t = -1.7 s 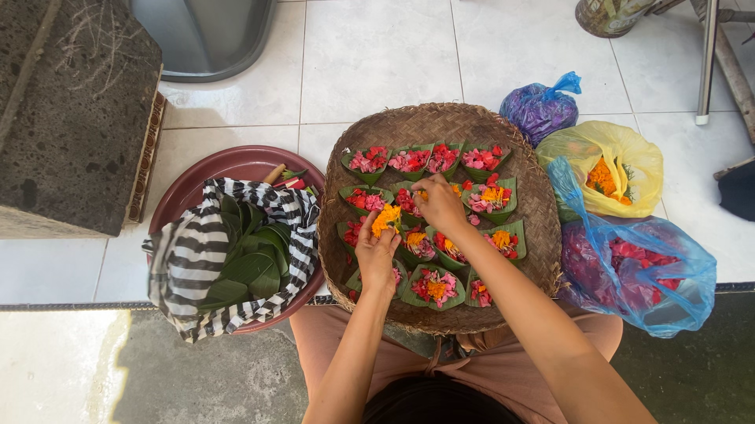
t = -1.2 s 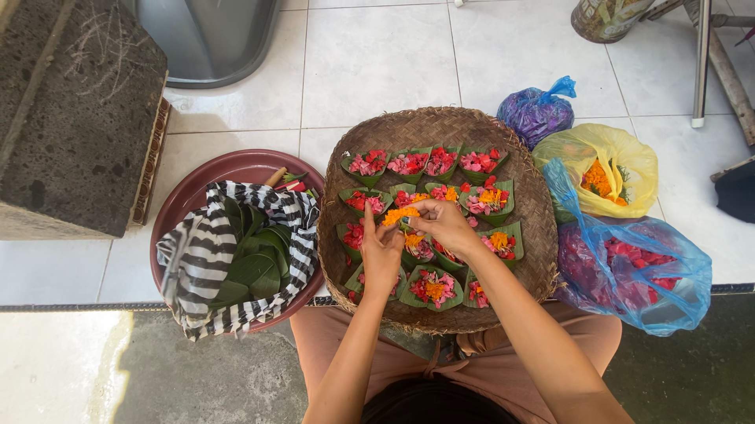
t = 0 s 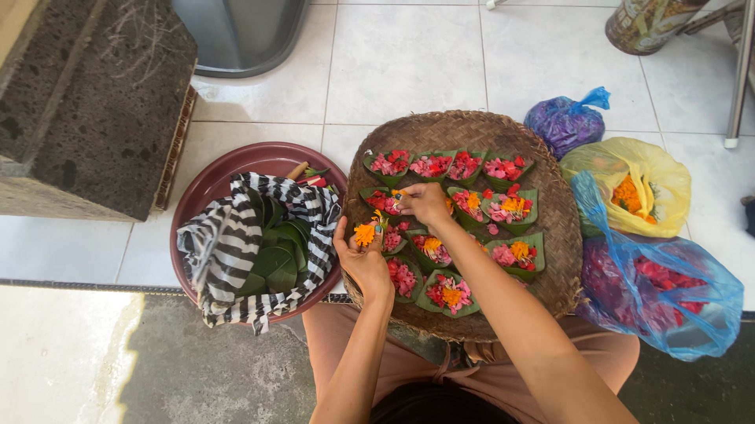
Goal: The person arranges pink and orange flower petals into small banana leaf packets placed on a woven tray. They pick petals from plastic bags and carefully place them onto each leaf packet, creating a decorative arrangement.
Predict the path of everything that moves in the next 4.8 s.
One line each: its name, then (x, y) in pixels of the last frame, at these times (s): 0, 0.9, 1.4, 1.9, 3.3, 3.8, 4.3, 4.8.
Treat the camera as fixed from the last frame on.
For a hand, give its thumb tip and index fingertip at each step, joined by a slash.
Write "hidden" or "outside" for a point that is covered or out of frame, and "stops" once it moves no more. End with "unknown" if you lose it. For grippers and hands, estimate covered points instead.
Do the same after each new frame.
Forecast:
small partly plucked orange marigold: (365, 234) (369, 227) (393, 215) (398, 224) hidden hidden hidden hidden
left hand: (380, 233)/(346, 217) (383, 233)/(339, 213) (393, 240)/(358, 202) (385, 240)/(370, 215) (308, 153)/(302, 147) (361, 164)/(339, 145) (509, 239)/(503, 202) (505, 248)/(501, 214)
right hand: (401, 198)/(401, 194) (389, 202)/(393, 208) (401, 221)/(400, 218) (402, 231)/(391, 222) (385, 236)/(383, 228) (545, 198)/(538, 194) (648, 226)/(647, 216) (659, 236)/(671, 218)

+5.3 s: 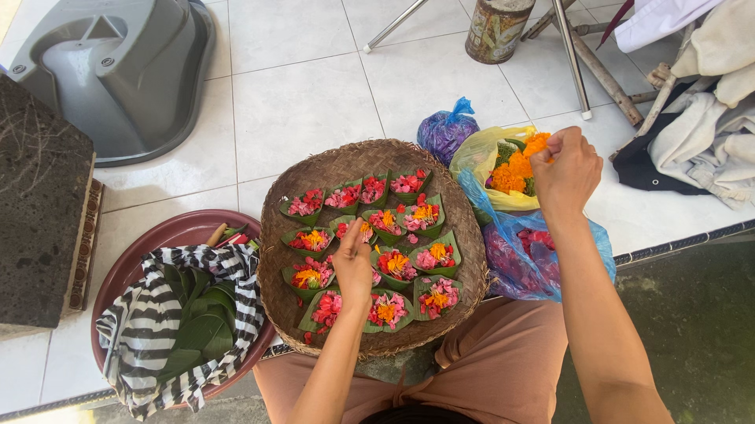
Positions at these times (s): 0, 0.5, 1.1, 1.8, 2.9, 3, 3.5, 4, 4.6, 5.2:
large orange marigold flower head: (537, 148) (405, 229) (348, 266) (331, 278) (284, 252) (287, 248) (299, 240) (290, 233) (297, 234) (309, 235)
left hand: (365, 245)/(358, 219) (409, 258)/(381, 209) (352, 270)/(341, 253) (328, 292)/(328, 271) (285, 260)/(276, 249) (287, 256)/(279, 245) (302, 248)/(293, 236) (293, 240)/(282, 230) (299, 238)/(293, 233) (312, 238)/(303, 233)
right hand: (546, 152)/(555, 143) (425, 219)/(429, 209) (371, 264)/(360, 251) (363, 241)/(359, 243) (335, 304)/(319, 291) (332, 278)/(320, 269) (310, 231)/(305, 220) (318, 189)/(315, 188) (298, 190)/(301, 187) (318, 224)/(311, 219)

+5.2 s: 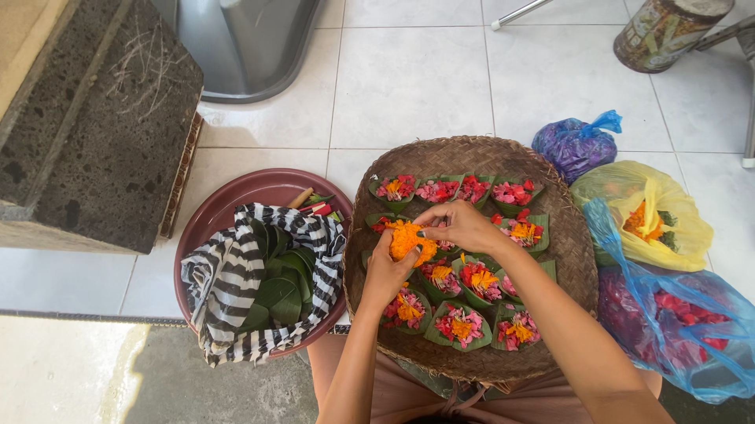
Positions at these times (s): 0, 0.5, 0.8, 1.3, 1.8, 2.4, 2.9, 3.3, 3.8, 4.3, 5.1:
large orange marigold flower head: (410, 241) (416, 237) (425, 234) (443, 238) (451, 239) (452, 228) (460, 232) (470, 237) (492, 252) (502, 254) (555, 262)
left hand: (417, 248)/(405, 239) (419, 244)/(408, 239) (427, 241)/(415, 233) (445, 244)/(426, 230) (452, 244)/(433, 229) (447, 236)/(428, 227) (459, 241)/(439, 230) (472, 249)/(449, 226) (492, 258)/(473, 241) (495, 261)/(475, 246) (535, 257)/(517, 239)
right hand: (423, 233)/(415, 224) (458, 187)/(455, 183) (445, 189)/(450, 180) (442, 188)/(449, 180) (448, 230)/(441, 222) (477, 182)/(476, 179) (472, 181)/(479, 182) (469, 239)/(464, 220) (494, 230)/(489, 224) (523, 194)/(526, 190) (542, 278)/(546, 243)

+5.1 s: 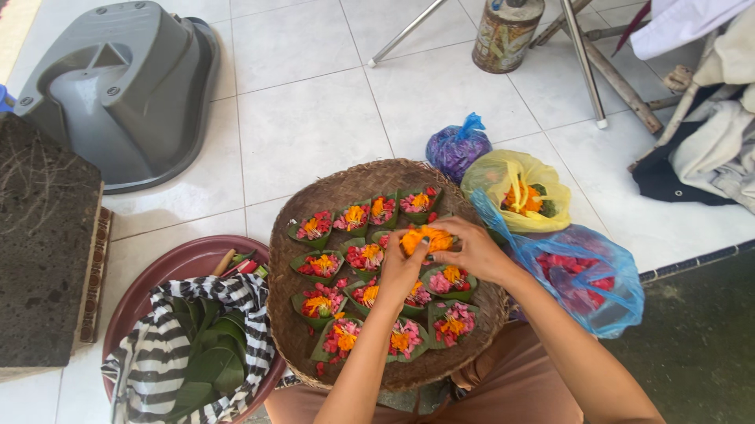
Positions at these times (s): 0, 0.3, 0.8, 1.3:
large orange marigold flower head: (426, 240) (536, 195) (543, 218) (546, 222)
left hand: (425, 241)/(412, 231) (463, 250)/(437, 219) (431, 261)/(420, 245) (412, 298)/(399, 257)
right hand: (434, 258)/(429, 227) (530, 204)/(546, 185) (538, 211)/(551, 194) (415, 290)/(396, 269)

